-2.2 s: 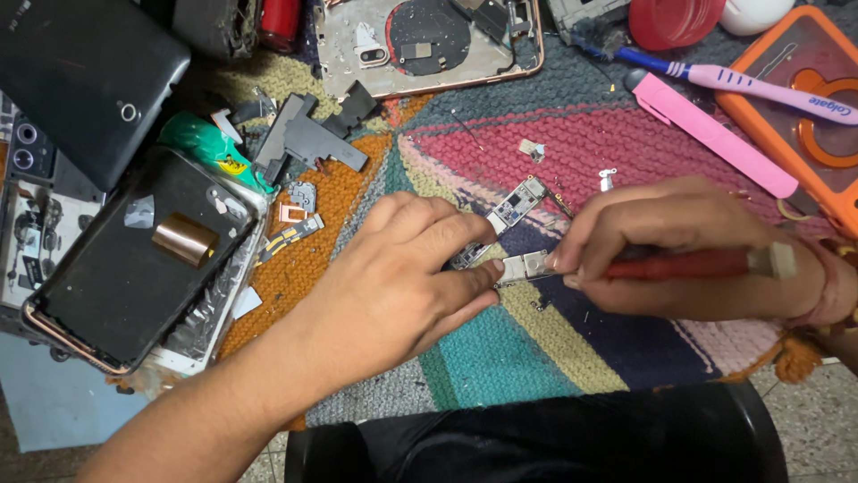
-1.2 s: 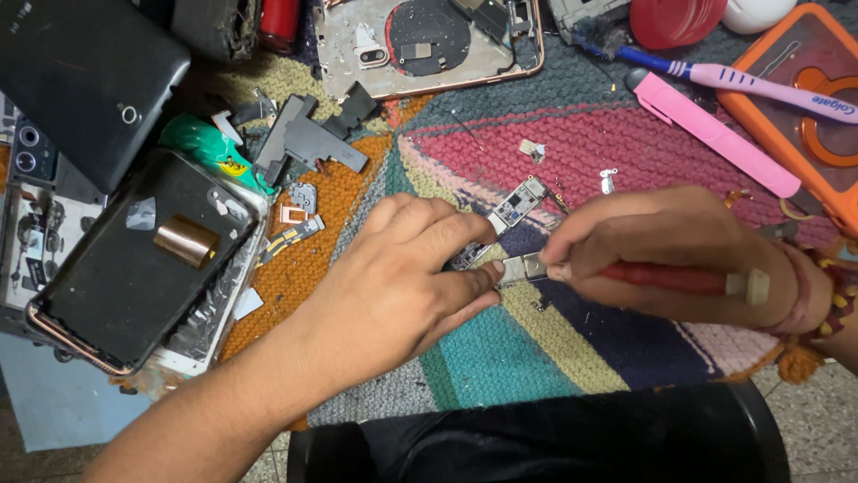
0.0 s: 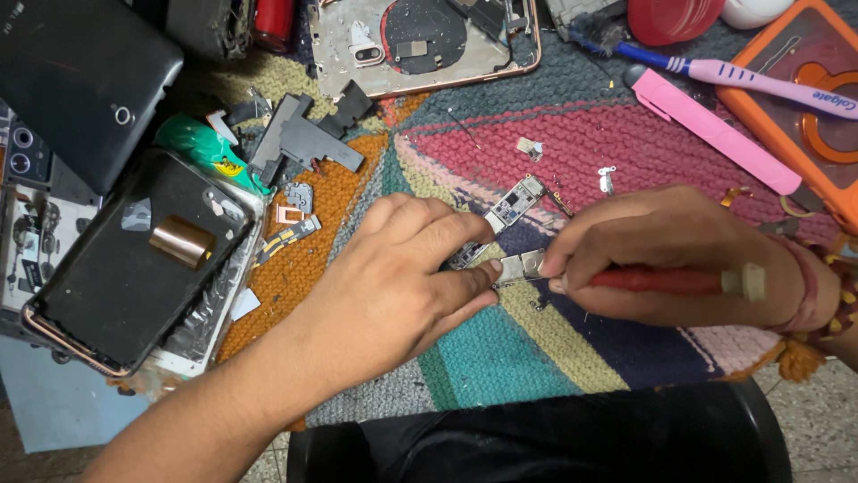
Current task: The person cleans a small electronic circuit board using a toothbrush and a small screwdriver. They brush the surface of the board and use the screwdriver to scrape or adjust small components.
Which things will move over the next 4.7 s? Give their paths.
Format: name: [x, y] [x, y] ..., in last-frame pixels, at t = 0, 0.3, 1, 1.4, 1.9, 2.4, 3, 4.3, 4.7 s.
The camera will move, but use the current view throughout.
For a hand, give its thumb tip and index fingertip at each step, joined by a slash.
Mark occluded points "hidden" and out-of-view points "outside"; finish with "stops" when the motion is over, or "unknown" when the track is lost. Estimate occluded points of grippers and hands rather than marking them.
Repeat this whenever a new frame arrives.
red-handled small screwdriver: [635, 279] [639, 274] [638, 271] [635, 272] [638, 275] [643, 260] [640, 262] [641, 155] [599, 124]
right hand: [584, 303]/[588, 285] [582, 300]/[586, 285] [580, 301]/[584, 287] [582, 302]/[584, 287] [582, 303]/[586, 288] [576, 287]/[578, 271] [577, 287]/[581, 274] [609, 198]/[623, 111] [661, 131]/[691, 71]

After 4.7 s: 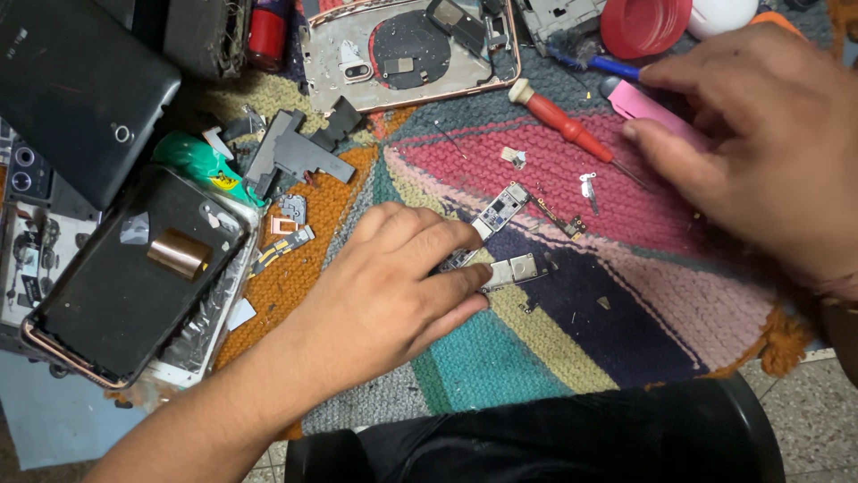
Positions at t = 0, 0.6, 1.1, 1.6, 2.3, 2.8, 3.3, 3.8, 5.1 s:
blue and pink Colgate toothbrush: [686, 83] [686, 83] [696, 78] [691, 78] [647, 246] [649, 238] [634, 245] stops
left hand: [479, 313]/[483, 275] [476, 315]/[475, 271] [473, 319]/[477, 273] [473, 318]/[479, 270] [480, 318]/[480, 286] [479, 318]/[470, 296] [479, 320]/[466, 299] [480, 319]/[471, 298] [478, 319]/[476, 295]
right hand: [631, 139]/[654, 83] [638, 136]/[645, 95] [697, 102]/[720, 55] [695, 94]/[703, 68] [656, 257]/[606, 238] [653, 253]/[592, 234] [661, 254]/[592, 238] [654, 259]/[593, 238] [662, 257]/[595, 236]

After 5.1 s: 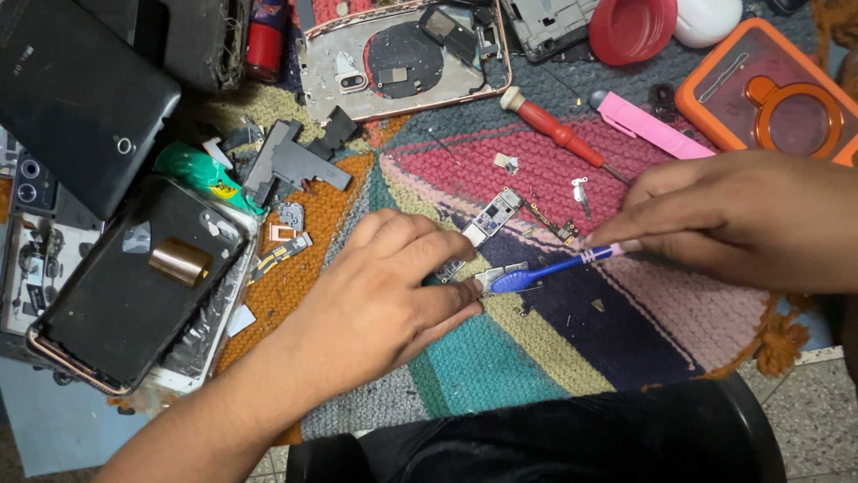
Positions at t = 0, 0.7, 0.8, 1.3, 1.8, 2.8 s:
right hand: [655, 259]/[589, 239] [676, 258]/[597, 254] [677, 252]/[602, 255] [658, 263]/[586, 260] [651, 269]/[585, 262] [643, 277]/[586, 262]

